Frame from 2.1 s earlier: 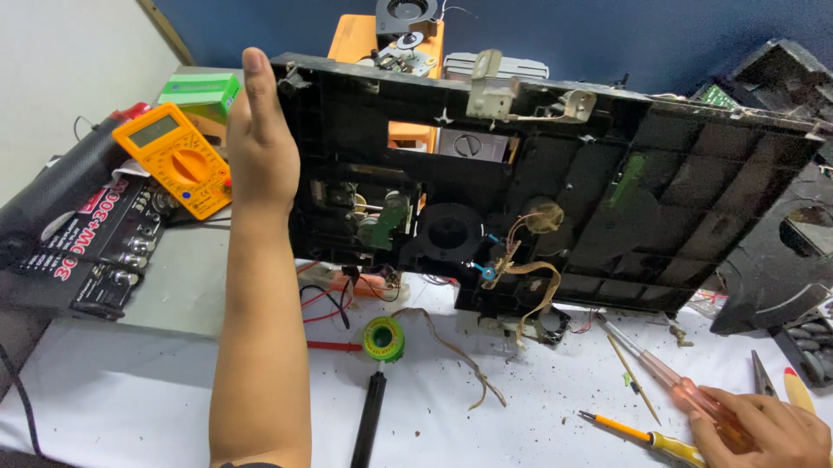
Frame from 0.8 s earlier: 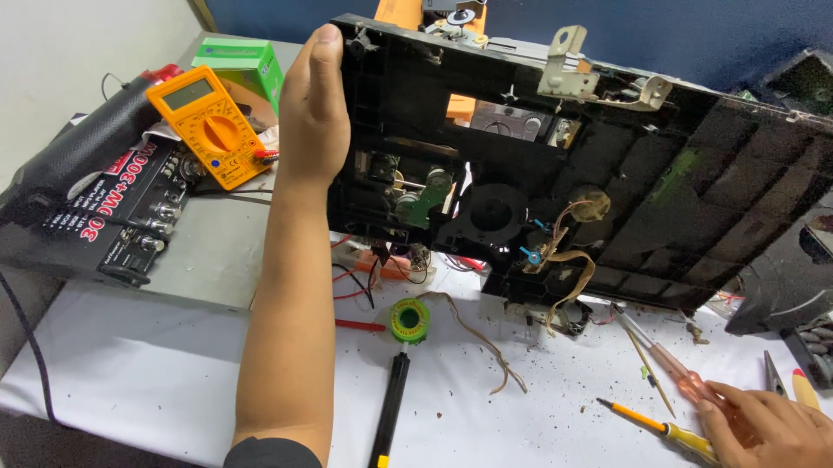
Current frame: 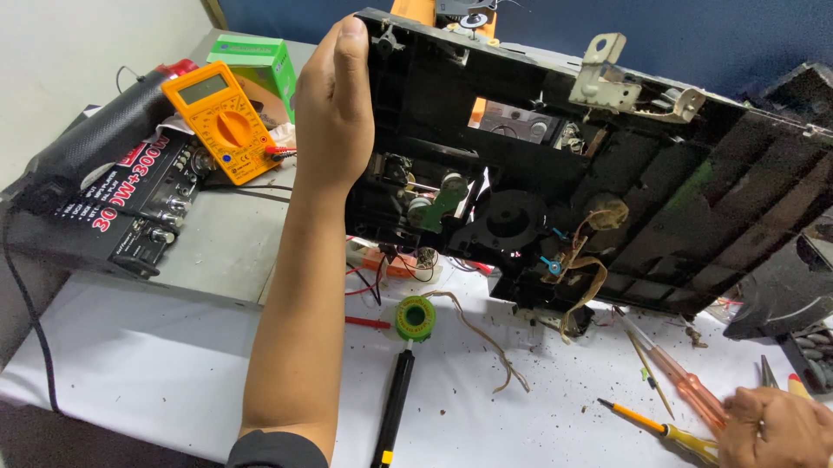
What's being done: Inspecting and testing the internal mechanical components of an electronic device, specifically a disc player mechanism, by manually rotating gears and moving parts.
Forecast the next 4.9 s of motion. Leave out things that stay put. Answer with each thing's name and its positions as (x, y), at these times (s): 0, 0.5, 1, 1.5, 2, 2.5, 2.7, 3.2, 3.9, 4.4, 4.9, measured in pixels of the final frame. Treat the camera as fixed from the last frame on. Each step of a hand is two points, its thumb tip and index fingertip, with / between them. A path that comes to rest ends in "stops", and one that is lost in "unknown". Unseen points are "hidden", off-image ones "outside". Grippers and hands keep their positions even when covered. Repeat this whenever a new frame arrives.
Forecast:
black plastic disc player mechanism: (553, 185) (556, 187) (556, 187) (560, 187) (543, 187) (543, 187) (542, 185) (534, 185) stops
left hand: (351, 37)/(355, 84) (350, 31)/(349, 81) (355, 31)/(357, 84) (349, 21)/(354, 82) (348, 23)/(353, 75) (350, 22)/(376, 67) (350, 22)/(391, 50) (351, 23)/(373, 67) (350, 23)/(397, 34) (353, 19)/(361, 73) (351, 22)/(369, 68)
right hand: (742, 385)/(731, 412) (761, 407)/(747, 388) (720, 382)/(734, 367) (410, 214)/(405, 208) (392, 160)/(408, 190) (405, 169)/(428, 190) (412, 171)/(429, 191) (377, 161)/(402, 186) (409, 179)/(448, 197) (425, 156)/(467, 207) (409, 156)/(441, 206)

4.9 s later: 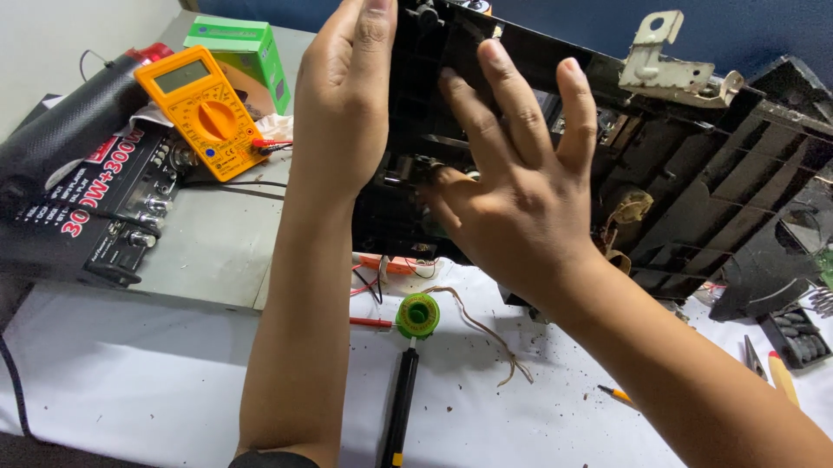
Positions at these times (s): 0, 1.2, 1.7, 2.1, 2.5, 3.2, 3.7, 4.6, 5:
black plastic disc player mechanism: (568, 178) (601, 178) (577, 179) (579, 182) (594, 177) (609, 175) (621, 180) stops
left hand: (379, 1)/(392, 54) outside/(381, 63) (372, 1)/(357, 62) outside/(361, 61) outside/(374, 67) outside/(464, 9) outside/(377, 71) outside/(442, 6) outside/(440, 7)
right hand: (430, 149)/(462, 202) (671, 351)/(668, 343) (651, 345)/(658, 352) (594, 292)/(631, 256) (559, 206)/(580, 195) (568, 206)/(585, 205) (579, 171)/(573, 220) (560, 208)/(566, 229) (550, 210)/(561, 231)

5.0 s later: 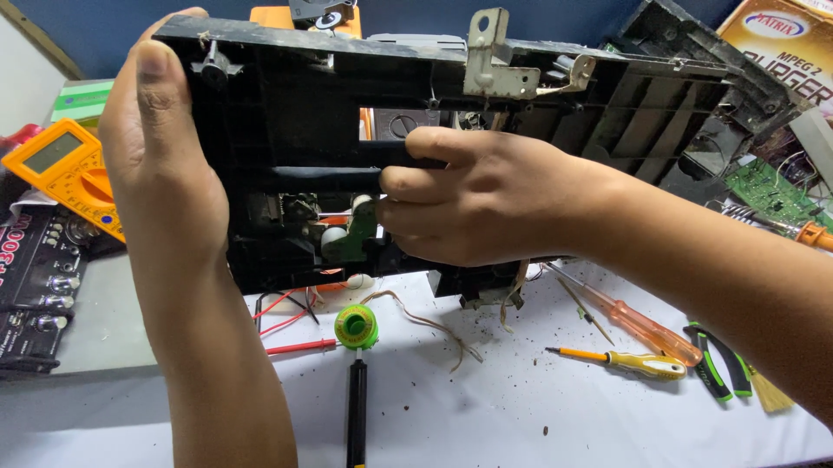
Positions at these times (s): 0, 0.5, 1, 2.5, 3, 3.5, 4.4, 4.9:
left hand: (150, 52)/(223, 44) (144, 49)/(219, 26) (145, 52)/(222, 54) (144, 51)/(169, 118) (146, 51)/(188, 90) (144, 45)/(194, 97) (146, 52)/(190, 15) (148, 51)/(206, 24)
right hand: (391, 208)/(420, 223) (398, 209)/(411, 209) (395, 223)/(402, 222) (412, 232)/(405, 230) (414, 227)/(392, 225) (404, 217)/(393, 220) (403, 241)/(375, 221) (419, 191)/(429, 205)

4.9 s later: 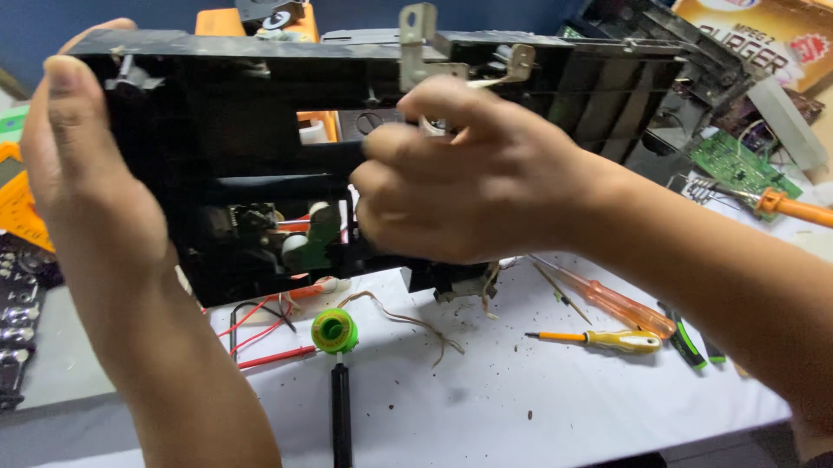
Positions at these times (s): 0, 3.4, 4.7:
black plastic disc player mechanism: (397, 166) (412, 114) (418, 227)
right hand: (364, 193)/(380, 205) outside/(733, 47) (769, 186)/(769, 154)

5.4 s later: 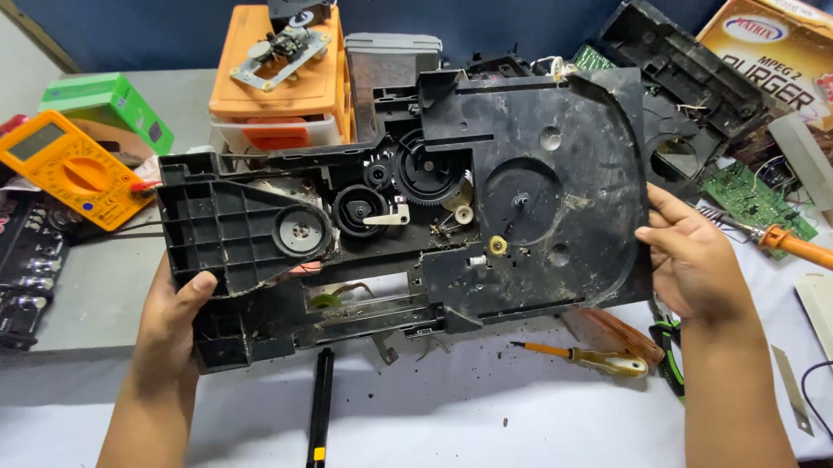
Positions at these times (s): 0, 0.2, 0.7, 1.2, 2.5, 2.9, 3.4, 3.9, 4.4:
black plastic disc player mechanism: (416, 224) (423, 217) (417, 218) (399, 237) (436, 210) (438, 205) (431, 213) stops
left hand: (210, 273)/(223, 227) (233, 257)/(238, 220) (216, 257)/(228, 225) (211, 259)/(219, 228) (251, 226)/(239, 178) (250, 230)/(242, 180) (245, 245)/(248, 201) (241, 258)/(242, 211) (235, 263)/(242, 219)
right hand: (638, 234)/(628, 181) (624, 232)/(615, 183) (620, 225)/(624, 185) (522, 257)/(524, 240) (515, 295)/(521, 255) (509, 302)/(519, 252) (495, 310)/(511, 252) (490, 315)/(506, 253) (489, 316)/(508, 259)

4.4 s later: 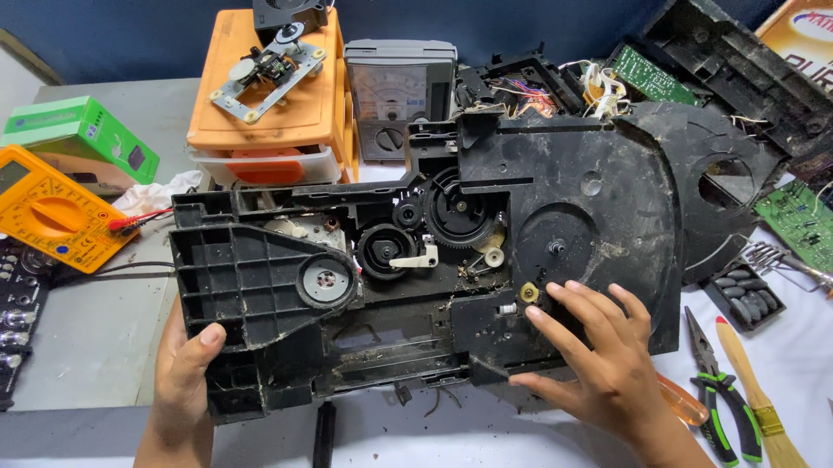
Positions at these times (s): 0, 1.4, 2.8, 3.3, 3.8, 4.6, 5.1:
black plastic disc player mechanism: (440, 264) (421, 276) stops
left hand: (219, 326)/(230, 265) (227, 356)/(221, 262) (225, 372)/(212, 273) (226, 369)/(217, 275) (226, 366)/(219, 281) (226, 370)/(225, 293) (228, 372)/(221, 292)
right hand: (510, 375)/(532, 313) (460, 244)/(473, 256) (376, 298)/(383, 231) (389, 289)/(379, 235) (403, 285)/(386, 238) (379, 289)/(398, 234) (405, 288)/(378, 242)

